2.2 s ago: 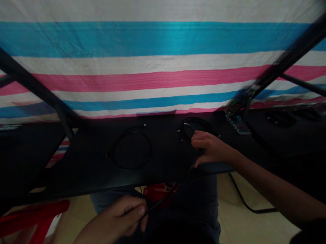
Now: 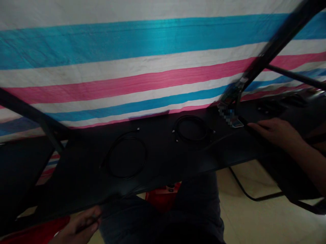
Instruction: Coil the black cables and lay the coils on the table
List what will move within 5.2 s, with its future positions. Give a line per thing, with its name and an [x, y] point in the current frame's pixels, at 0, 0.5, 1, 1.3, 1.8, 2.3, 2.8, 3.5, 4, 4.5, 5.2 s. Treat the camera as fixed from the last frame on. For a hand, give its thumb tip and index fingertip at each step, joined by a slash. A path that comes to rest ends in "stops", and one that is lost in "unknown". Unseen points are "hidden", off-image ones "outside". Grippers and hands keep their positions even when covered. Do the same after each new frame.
black cable: [176, 165] [151, 184] [151, 184] [146, 178] [139, 161] [147, 180] [163, 167] [161, 163] [159, 153] [150, 163] [153, 163]
right hand: [245, 129]/[253, 132] [178, 179]/[177, 187] [168, 171]/[168, 182] [166, 173]/[162, 175] [171, 185]/[172, 191] [168, 179]/[169, 162] [191, 144]/[193, 155] [183, 158]/[180, 164] [199, 137]/[192, 144] [165, 165]/[158, 176] [167, 152]/[164, 161]

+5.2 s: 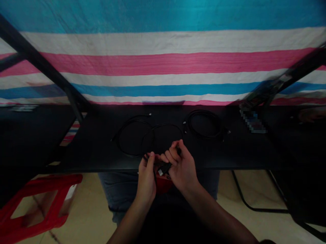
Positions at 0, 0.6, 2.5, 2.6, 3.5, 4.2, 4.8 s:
black cable: [162, 146] [161, 137] [111, 185] [117, 187] [177, 139] [177, 138] [180, 140]
left hand: [154, 152]/[154, 156] [149, 158]/[154, 163] unknown
right hand: [179, 139]/[174, 146] [191, 124]/[188, 140] [188, 188]/[199, 200] [201, 185]/[212, 195] [169, 161]/[163, 149] [177, 163]/[176, 152] [186, 158]/[182, 150]

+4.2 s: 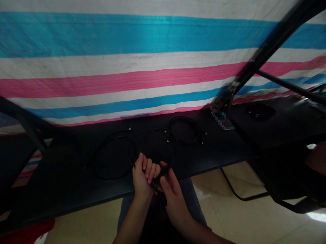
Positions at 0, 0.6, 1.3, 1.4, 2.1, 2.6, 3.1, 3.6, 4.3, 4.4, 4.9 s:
black cable: [153, 153] [158, 154] [180, 132] [182, 131] [184, 129] [183, 129] [182, 132] stops
black cable: [112, 157] [112, 157] [112, 157] [112, 157] [112, 157] [112, 157] [112, 157] [120, 163] [130, 168] [130, 171] [134, 172]
left hand: [144, 152]/[144, 170] [147, 153]/[143, 171] [169, 128]/[169, 136] [170, 125]/[167, 132] [176, 129]/[173, 120] [170, 126]/[169, 121] [115, 142]/[108, 130] [99, 158]/[100, 155] [112, 152]/[108, 149] [114, 152]/[113, 149] [120, 153]/[123, 154]
right hand: [157, 181]/[158, 167] [166, 172]/[163, 163] [191, 131]/[193, 129] [192, 129]/[194, 127] [192, 128]/[194, 122] [192, 123]/[190, 120] [210, 132]/[210, 127] [164, 141]/[160, 136] [143, 143]/[143, 155] [147, 146]/[151, 155] [165, 136]/[172, 145]

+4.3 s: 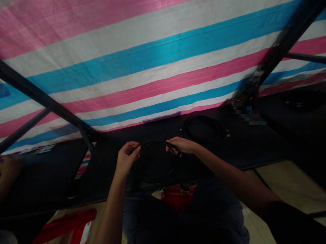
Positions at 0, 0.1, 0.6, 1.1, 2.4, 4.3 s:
black cable: [157, 161] [157, 164] [159, 165] [166, 170] [143, 166] [166, 190]
left hand: [142, 147]/[138, 145] [143, 147]/[142, 145] [148, 148]/[150, 149] [155, 153]/[158, 155] [137, 156]/[140, 154] [119, 203]/[123, 204]
right hand: [165, 141]/[166, 152] [169, 143]/[174, 152] [185, 132]/[193, 141] [184, 145]/[198, 152] [199, 135]/[213, 140] [242, 163]/[254, 186]

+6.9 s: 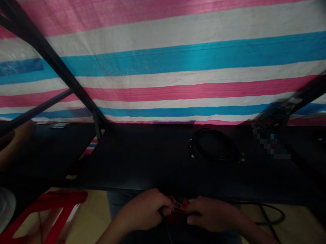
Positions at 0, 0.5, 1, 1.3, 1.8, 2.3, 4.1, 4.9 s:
black cable: [168, 224] [183, 205] [183, 209] [187, 202] [180, 192] [174, 188] [174, 224] [172, 197]
left hand: [164, 215]/[173, 224] [172, 210]/[180, 210] [178, 214]/[187, 217] [176, 202]/[178, 210] [164, 186]/[167, 196] [162, 178]/[162, 185] unknown
right hand: [192, 221]/[194, 229] [195, 210]/[204, 226] [194, 214]/[196, 223] [201, 206]/[206, 215] [198, 187]/[208, 198] [197, 173]/[208, 183] [194, 223]/[201, 234] [194, 197]/[202, 204]

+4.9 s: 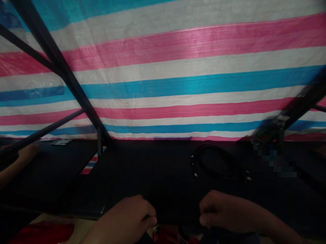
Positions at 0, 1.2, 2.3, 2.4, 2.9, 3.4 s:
black cable: [177, 222] [159, 149] [166, 189] [170, 182] [178, 195] [171, 174]
left hand: [152, 218]/[153, 235] [97, 154]/[93, 168] [192, 203]/[191, 182] [198, 222]/[196, 199] [182, 172]/[178, 183] [145, 154]/[145, 181]
right hand: [201, 221]/[211, 232] [221, 159]/[232, 171] [179, 173]/[179, 174] [181, 164]/[180, 164] [177, 197]/[179, 200] [194, 172]/[198, 184]

